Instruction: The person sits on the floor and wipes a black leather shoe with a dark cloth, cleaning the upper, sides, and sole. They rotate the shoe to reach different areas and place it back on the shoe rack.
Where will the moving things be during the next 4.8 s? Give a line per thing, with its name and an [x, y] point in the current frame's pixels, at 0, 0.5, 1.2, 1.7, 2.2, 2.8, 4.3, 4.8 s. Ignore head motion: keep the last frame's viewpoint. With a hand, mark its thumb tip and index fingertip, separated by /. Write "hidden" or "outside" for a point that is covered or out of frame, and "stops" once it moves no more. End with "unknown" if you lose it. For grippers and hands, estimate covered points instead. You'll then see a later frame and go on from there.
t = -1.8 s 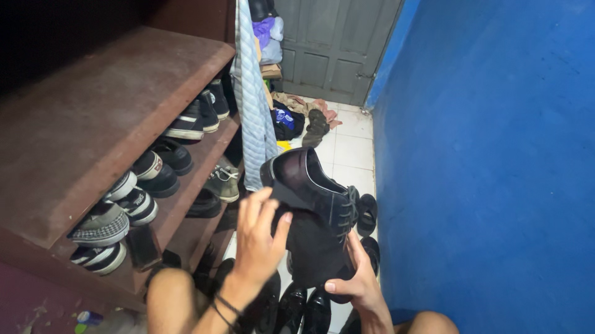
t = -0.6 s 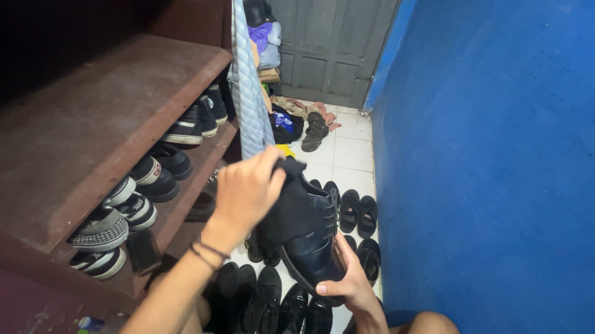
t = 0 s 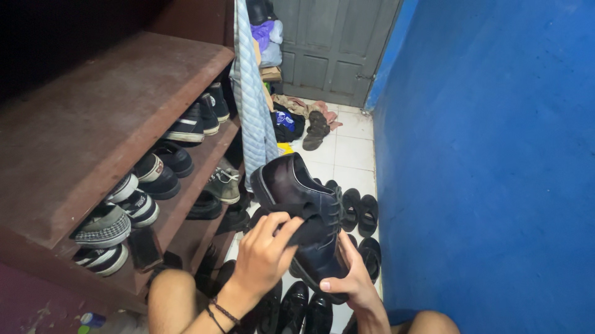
black leather lace-up shoe: [305, 218] [308, 228] [299, 217] [306, 225] [307, 229] [312, 243] [300, 219] [297, 218]
black wiping cloth: [302, 227] [284, 184] [329, 252] [274, 204] [317, 189] [312, 217] [305, 221] [268, 154]
left hand: [294, 245]/[298, 220] [268, 145]/[273, 140] [333, 250]/[326, 249] [283, 144]/[282, 145] [322, 181]/[321, 177] [337, 180]/[335, 183] [294, 211]/[287, 204] [273, 146]/[257, 136]
right hand: [322, 285]/[326, 224] [323, 283]/[330, 222] [321, 280]/[325, 227] [317, 279]/[324, 221] [314, 273]/[320, 225] [317, 272]/[326, 228] [313, 274]/[329, 231] [312, 274]/[318, 223]

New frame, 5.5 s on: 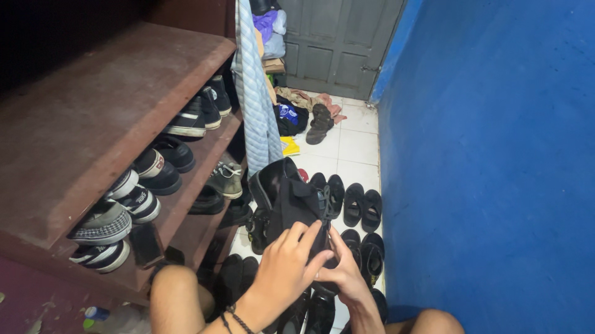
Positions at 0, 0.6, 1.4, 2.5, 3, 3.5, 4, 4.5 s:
black leather lace-up shoe: [296, 215] [299, 219] [297, 207] [309, 214] [303, 217] [297, 199] [296, 207] [306, 223]
black wiping cloth: [296, 209] [280, 193] [297, 207] [280, 181] [275, 157] [291, 204] [304, 228] [272, 167]
left hand: [327, 255]/[317, 225] [313, 239]/[291, 197] [318, 252]/[296, 214] [307, 212]/[280, 178] [291, 174]/[268, 147] [324, 244]/[293, 203] [342, 271]/[306, 225] [297, 188]/[265, 156]
right hand: [316, 275]/[322, 222] [306, 282]/[314, 224] [305, 278]/[325, 222] [311, 279]/[330, 223] [308, 283]/[327, 222] [306, 279]/[329, 222] [315, 276]/[328, 222] [310, 287]/[325, 225]

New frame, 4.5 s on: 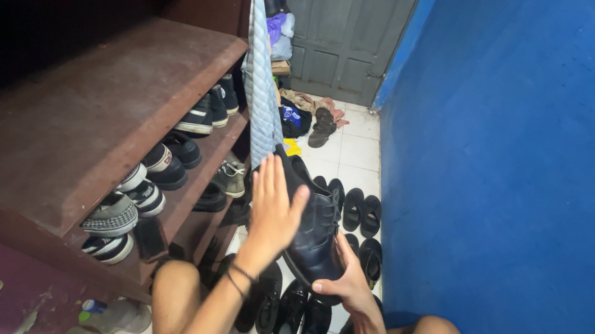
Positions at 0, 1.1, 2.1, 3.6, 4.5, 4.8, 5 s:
black leather lace-up shoe: [311, 225] [315, 205] [304, 216] [300, 212] [293, 214] stops
black wiping cloth: [282, 167] [300, 217] [318, 233] [315, 245] [313, 253] [309, 249] [316, 256]
left hand: [306, 189]/[275, 156] [333, 259]/[311, 217] [344, 298]/[333, 236] [336, 293]/[324, 227] [331, 294]/[310, 233] [328, 279]/[305, 221] [326, 293]/[311, 234]
right hand: [314, 288]/[329, 227] [329, 283]/[338, 226] [319, 289]/[340, 229] [311, 293]/[329, 229] [304, 292]/[325, 231] stops

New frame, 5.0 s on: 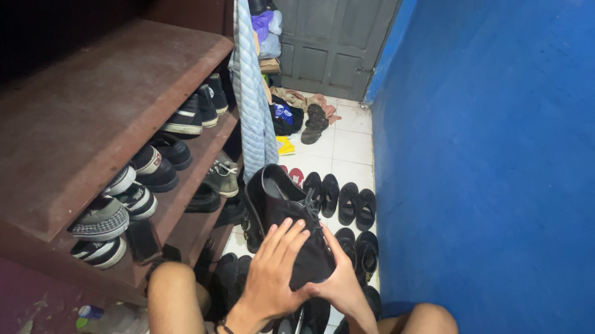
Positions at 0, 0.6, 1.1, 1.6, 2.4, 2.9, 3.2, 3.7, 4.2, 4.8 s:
black leather lace-up shoe: [286, 212] [287, 209] [292, 217] [290, 219] [289, 223] [282, 225] [282, 232] [281, 200] [266, 182] [293, 223]
black wiping cloth: [309, 250] [308, 250] [298, 259] [309, 254] [313, 273] [313, 278] [312, 285] [311, 247] [310, 226] hidden
left hand: [320, 285]/[303, 228] [318, 276]/[304, 216] [305, 314]/[300, 258] [327, 304]/[317, 251] [278, 247]/[269, 226] [263, 223]/[298, 223] [257, 224]/[285, 217] [256, 195]/[277, 184] [251, 181]/[260, 173] [278, 218]/[294, 212]
right hand: [301, 288]/[318, 226] [302, 290]/[319, 226] [300, 293]/[323, 222] [308, 289]/[319, 225] [308, 273]/[324, 228] [321, 282]/[328, 228] [337, 274]/[337, 232] [374, 222]/[354, 205] [316, 235]/[323, 220] [322, 253]/[328, 242]

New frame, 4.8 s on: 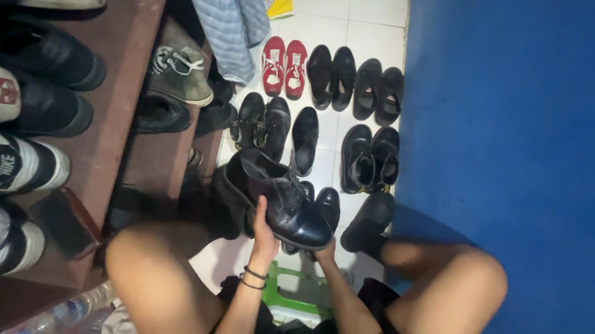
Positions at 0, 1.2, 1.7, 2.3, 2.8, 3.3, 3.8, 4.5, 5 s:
black leather lace-up shoe: [277, 201] [270, 214] [250, 216] [249, 221] [238, 217] [241, 218] [244, 219] [238, 216] [232, 215]
black wiping cloth: hidden [315, 217] [306, 223] [341, 223] [286, 240] [286, 244] [299, 224] [292, 221] [290, 232]
left hand: [261, 198]/[278, 190] [271, 230]/[261, 211] [243, 230]/[258, 211] [223, 225]/[249, 208] [219, 225]/[242, 209] [225, 232]/[249, 214] [241, 233]/[246, 218] [250, 238]/[241, 222] [242, 235]/[237, 217]
right hand: [312, 228]/[317, 217] [305, 239]/[314, 217] [302, 238]/[303, 218] [359, 224]/[349, 209] [283, 283]/[282, 273] [279, 267]/[298, 229] [258, 269]/[292, 228] [259, 261]/[294, 226] [254, 274]/[288, 228]

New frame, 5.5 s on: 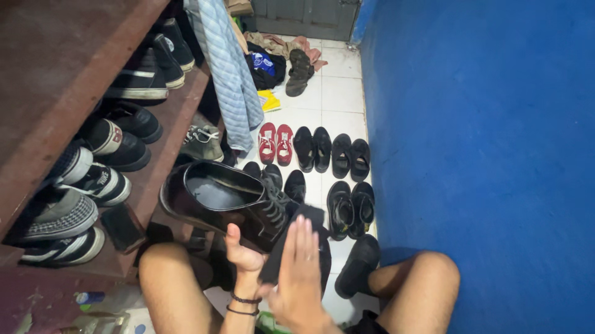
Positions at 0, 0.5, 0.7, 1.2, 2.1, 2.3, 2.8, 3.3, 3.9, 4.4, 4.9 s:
black leather lace-up shoe: [237, 209] [243, 211] [245, 212] [264, 203] [262, 205] [267, 205] [267, 208] [269, 221] [274, 226] [278, 227] [279, 230]
black wiping cloth: [296, 237] [295, 238] [293, 243] [305, 248] [298, 268] [299, 244] [295, 261] [337, 253] [339, 244] [307, 251] [311, 245]
left hand: [232, 224]/[245, 201] [223, 232]/[247, 200] [226, 230]/[248, 197] [235, 225]/[257, 213] [259, 238]/[259, 212] [264, 241]/[268, 216] [255, 230]/[269, 210] [253, 229]/[265, 206] [263, 233]/[271, 217] [268, 238]/[276, 214] [264, 243]/[278, 219]
right hand: [259, 284]/[296, 222] [256, 282]/[302, 223] [269, 262]/[307, 209] [280, 257]/[320, 219] [288, 293]/[304, 253] [291, 274]/[303, 228] [313, 282]/[312, 240] [375, 244]/[340, 219] [346, 235]/[331, 222] [311, 242]/[308, 229] [310, 234]/[319, 216]

